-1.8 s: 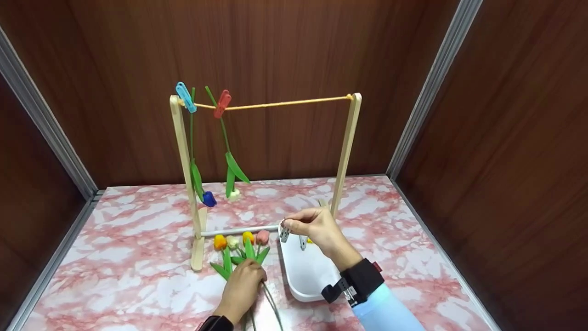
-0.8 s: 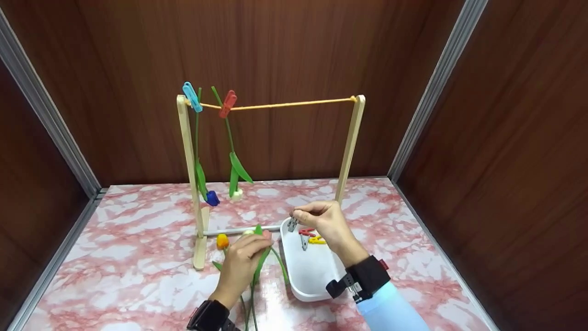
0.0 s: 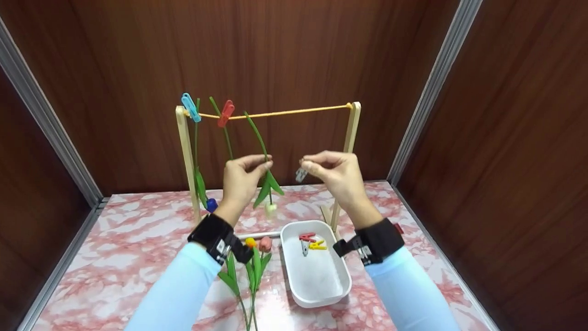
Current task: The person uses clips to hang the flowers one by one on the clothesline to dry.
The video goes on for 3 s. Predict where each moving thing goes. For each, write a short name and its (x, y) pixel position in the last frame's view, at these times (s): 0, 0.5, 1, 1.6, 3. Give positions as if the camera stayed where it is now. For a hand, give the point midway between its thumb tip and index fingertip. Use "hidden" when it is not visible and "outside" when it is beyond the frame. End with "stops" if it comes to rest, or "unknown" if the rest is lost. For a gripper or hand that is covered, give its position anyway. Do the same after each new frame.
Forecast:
white tulip: (267, 168) (264, 157) (260, 155) stops
gray clothespin: (301, 174) (284, 130) (261, 108) (251, 113) (251, 118)
left hand: (276, 158) (272, 147) (268, 144) stops
right hand: (307, 159) (290, 113) (267, 93) (255, 97) (256, 103)

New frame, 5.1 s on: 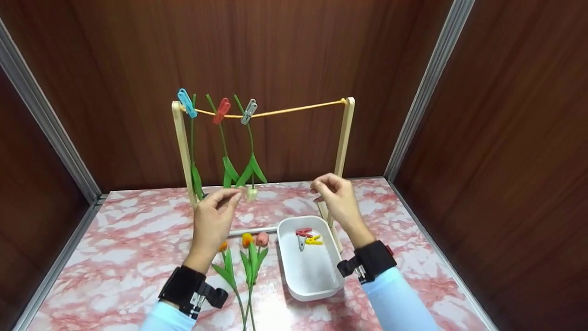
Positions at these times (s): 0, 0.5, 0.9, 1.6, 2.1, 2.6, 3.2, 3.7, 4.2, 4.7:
gray clothespin: (300, 243) (300, 243) (300, 243) (296, 254) (298, 259) (298, 252) (281, 235) (276, 231) stops
left hand: (245, 190) (259, 225) (263, 239) (260, 248) (267, 250) (269, 246) (279, 235) (282, 235) stops
right hand: (319, 182) (311, 211) (305, 234) (306, 251) (308, 255) (308, 249) (285, 231) (279, 225) stops

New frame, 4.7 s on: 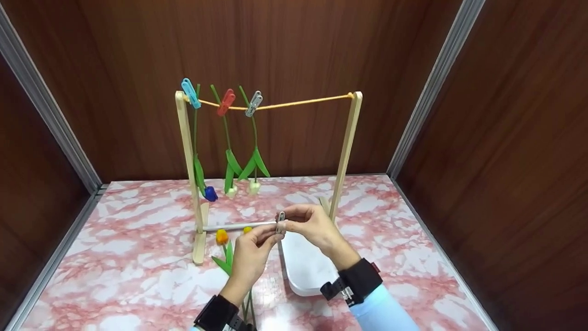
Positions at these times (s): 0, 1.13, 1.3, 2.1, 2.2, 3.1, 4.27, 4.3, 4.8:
gray clothespin: (280, 222) (290, 226) (290, 226) (291, 227) (291, 227) (292, 228) (300, 224) (300, 224) (308, 206)
pink tulip: (254, 270) (254, 270) (254, 270) (255, 272) (255, 272) (262, 259) (265, 199) (265, 198) (280, 170)
left hand: (287, 228) (263, 246) (263, 261) (258, 284) (257, 284) (270, 259) (271, 195) (272, 193) (285, 163)
right hand: (283, 217) (294, 211) (294, 212) (295, 213) (295, 214) (297, 215) (306, 211) (306, 210) (314, 193)

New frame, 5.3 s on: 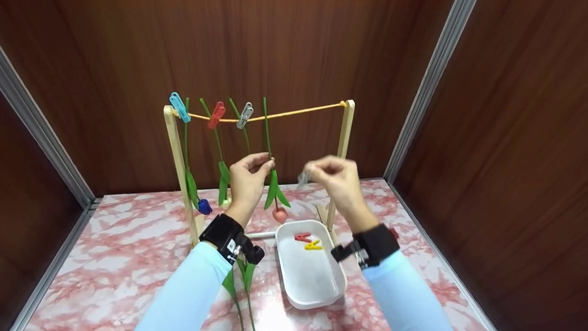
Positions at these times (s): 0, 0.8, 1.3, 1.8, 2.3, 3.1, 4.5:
gray clothespin: (303, 177) (276, 107) (268, 114) (268, 119) (268, 121) (270, 116) (270, 116)
pink tulip: (272, 165) (270, 157) stops
left hand: (277, 156) (275, 148) (275, 147) (274, 146) (271, 145) (255, 155) (253, 204)
right hand: (311, 165) (282, 92) (273, 97) (272, 102) (271, 103) (288, 103) (309, 191)

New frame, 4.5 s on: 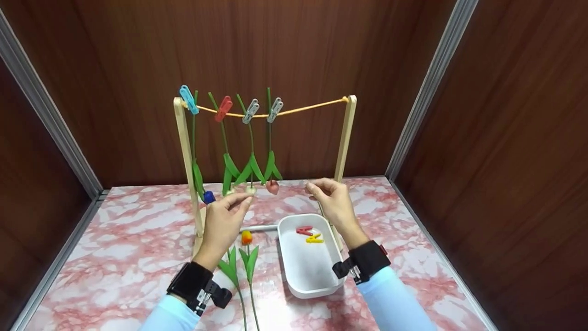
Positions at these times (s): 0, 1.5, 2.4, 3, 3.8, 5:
yellow clothespin: (314, 239) (314, 239) (302, 254) (298, 231) (284, 237) (278, 236)
left hand: (257, 194) (270, 263) (275, 261) (273, 238) (283, 239) (283, 235)
right hand: (311, 183) (316, 239) (307, 252) (296, 228) (283, 233) (281, 219)

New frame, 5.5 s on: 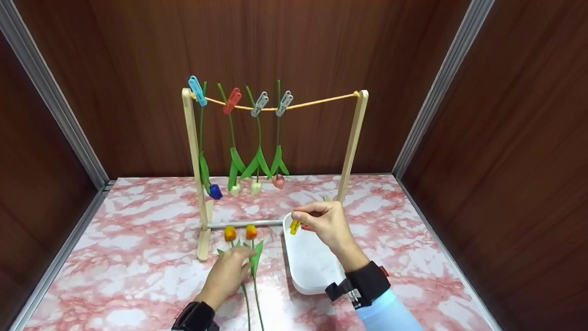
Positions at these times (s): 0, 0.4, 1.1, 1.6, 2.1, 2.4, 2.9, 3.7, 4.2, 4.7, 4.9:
yellow clothespin: (295, 226) (297, 234) (300, 241) (305, 229) (314, 192) (323, 154) (324, 114) (304, 102) (304, 100) (303, 107) (302, 105)
orange-yellow tulip: (254, 274) (254, 268) (261, 266) (272, 256) (291, 195) (304, 153) (311, 130) (307, 127) stops
left hand: (261, 256) (263, 275) (263, 276) (274, 259) (290, 203) (304, 160) (309, 139) stops
right hand: (299, 210) (300, 218) (303, 225) (308, 214) (321, 177) (332, 139) (332, 98) (308, 83) (309, 81) (306, 89) (307, 87)

